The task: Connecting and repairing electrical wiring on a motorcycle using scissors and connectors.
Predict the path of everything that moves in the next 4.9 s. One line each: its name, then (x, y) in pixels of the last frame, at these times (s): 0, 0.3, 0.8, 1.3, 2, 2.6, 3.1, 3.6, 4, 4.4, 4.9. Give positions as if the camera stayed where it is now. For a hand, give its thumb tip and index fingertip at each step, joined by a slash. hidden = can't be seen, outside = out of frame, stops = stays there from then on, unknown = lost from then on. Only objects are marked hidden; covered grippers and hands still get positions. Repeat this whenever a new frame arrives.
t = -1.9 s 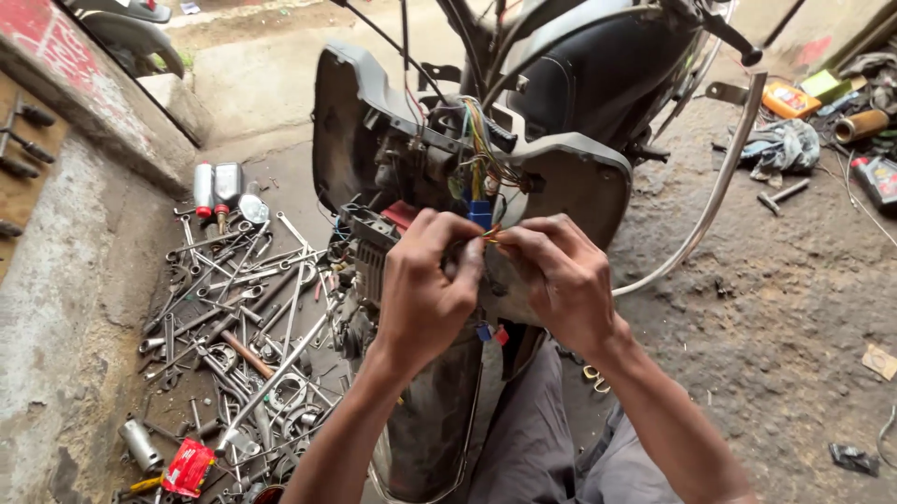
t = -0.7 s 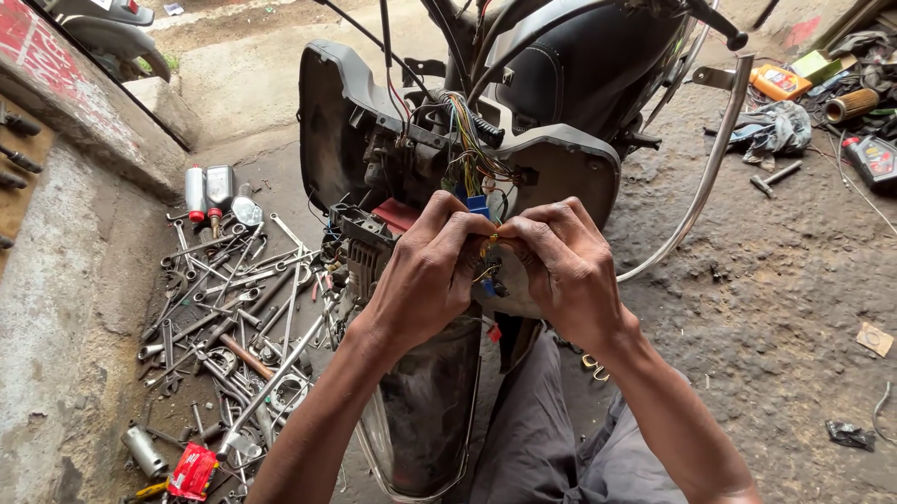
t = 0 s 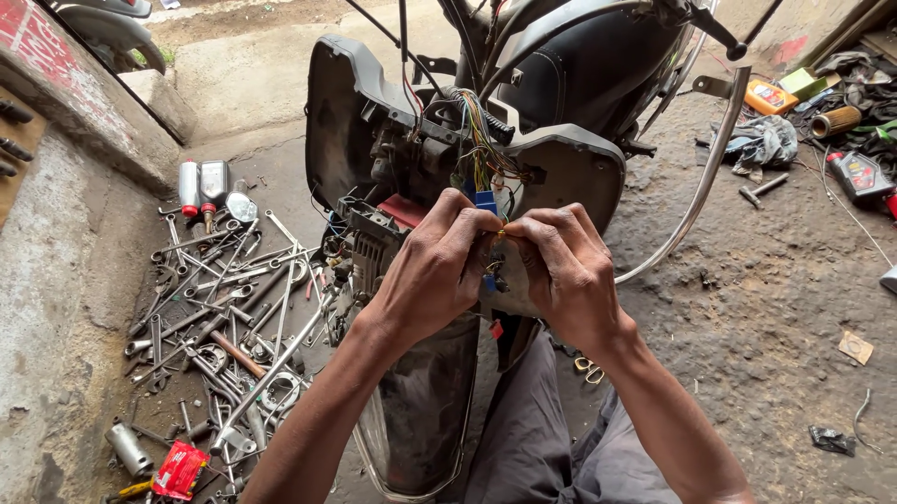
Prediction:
left hand: (485, 246)/(496, 224) (486, 244)/(495, 224) (495, 245)/(504, 226) (507, 254)/(511, 232) (497, 255)/(503, 234) stops
right hand: (512, 240)/(513, 224) (511, 239)/(512, 222) (518, 231)/(515, 228) (532, 227)/(521, 236) (526, 247)/(516, 232) (513, 239)/(513, 236) (526, 248)/(544, 231) (513, 244)/(520, 234) (528, 234)/(525, 238) (525, 253)/(515, 234) (519, 237)/(514, 236)

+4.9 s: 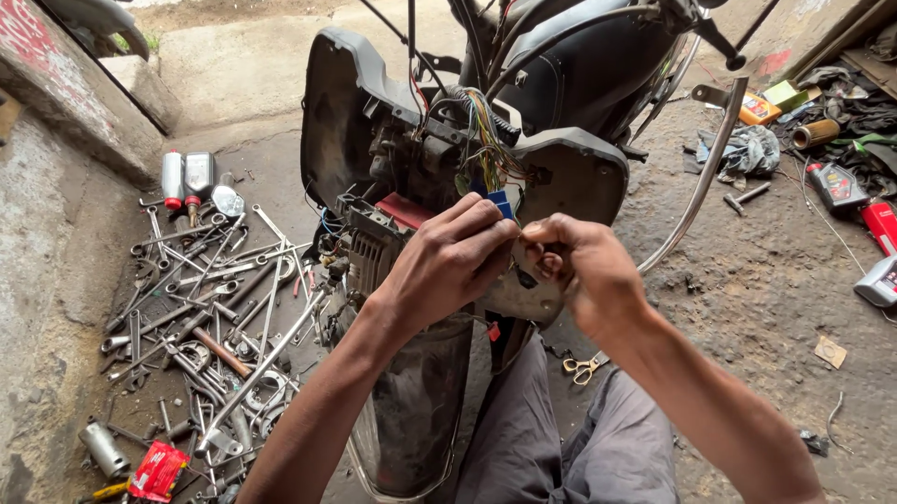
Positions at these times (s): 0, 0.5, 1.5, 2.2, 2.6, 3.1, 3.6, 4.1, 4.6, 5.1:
right hand: (533, 235)/(527, 234) (525, 250)/(529, 238) (527, 248)/(532, 234) (527, 249)/(533, 235) (535, 242)/(534, 230) (525, 243)/(537, 229) (535, 227)/(534, 230) (536, 245)/(528, 225) (536, 214)/(531, 230) (540, 245)/(531, 222)

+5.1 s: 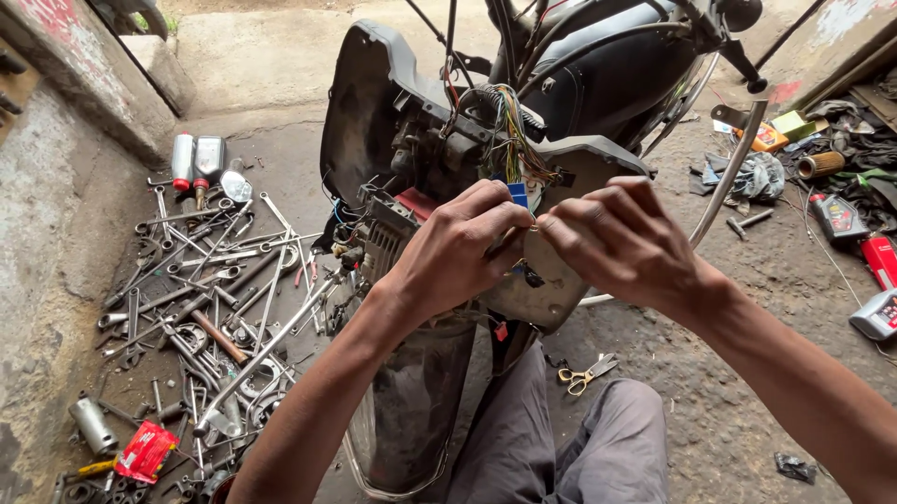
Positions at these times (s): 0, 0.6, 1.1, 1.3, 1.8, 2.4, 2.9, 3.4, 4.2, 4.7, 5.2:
multicolored wiring harness with blue connector: (517, 195) (520, 190) (530, 180) (538, 177) (544, 185) (544, 198) (531, 203) (521, 203) (493, 212) (499, 229) (495, 218)
left hand: (521, 244)/(527, 221) (519, 241)/(531, 213) (524, 215)/(537, 196) (534, 218)/(547, 198) (521, 223)/(549, 201) (513, 292)/(531, 276) (532, 302)/(535, 265) (510, 294)/(506, 253) (497, 200)/(485, 185) (503, 206)/(485, 194) (506, 217)/(487, 199)
right hand: (553, 245)/(547, 220) (548, 225)/(538, 219) (563, 216)/(543, 198) (561, 226)/(549, 201) (545, 226)/(544, 198) (558, 229)/(559, 212) (542, 300)/(545, 258) (540, 317)/(547, 301) (571, 326)/(569, 315) (567, 317)/(569, 301) (566, 288)/(579, 259)

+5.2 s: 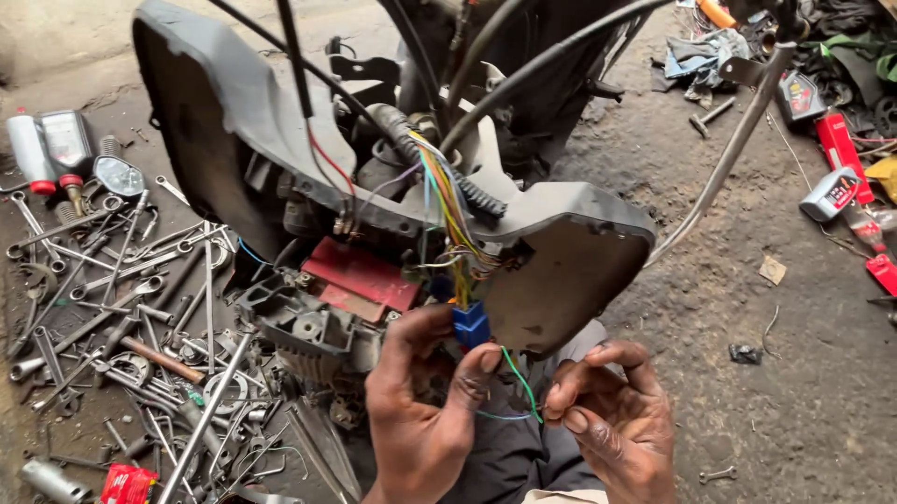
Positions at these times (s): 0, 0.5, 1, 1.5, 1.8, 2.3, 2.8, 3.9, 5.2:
multicolored wiring harness with blue connector: (471, 325) (467, 314) (473, 311) (483, 318) (494, 320) (508, 326) (515, 326) (482, 327) (464, 329)
left hand: (489, 350)/(455, 314) (482, 337)/(452, 302) (471, 333)/(449, 294) (485, 334)/(446, 299) (492, 337)/(446, 310) (496, 347)/(457, 325) (493, 341)/(464, 338) (456, 345)/(457, 298) (431, 345)/(457, 299)
right hand: (584, 414)/(593, 355) (580, 400)/(625, 344) (575, 394)/(623, 345) (576, 385)/(617, 342) (586, 384)/(620, 343) (598, 383)/(627, 347) (599, 381)/(627, 346) (567, 413)/(598, 377) (549, 410)/(578, 379)

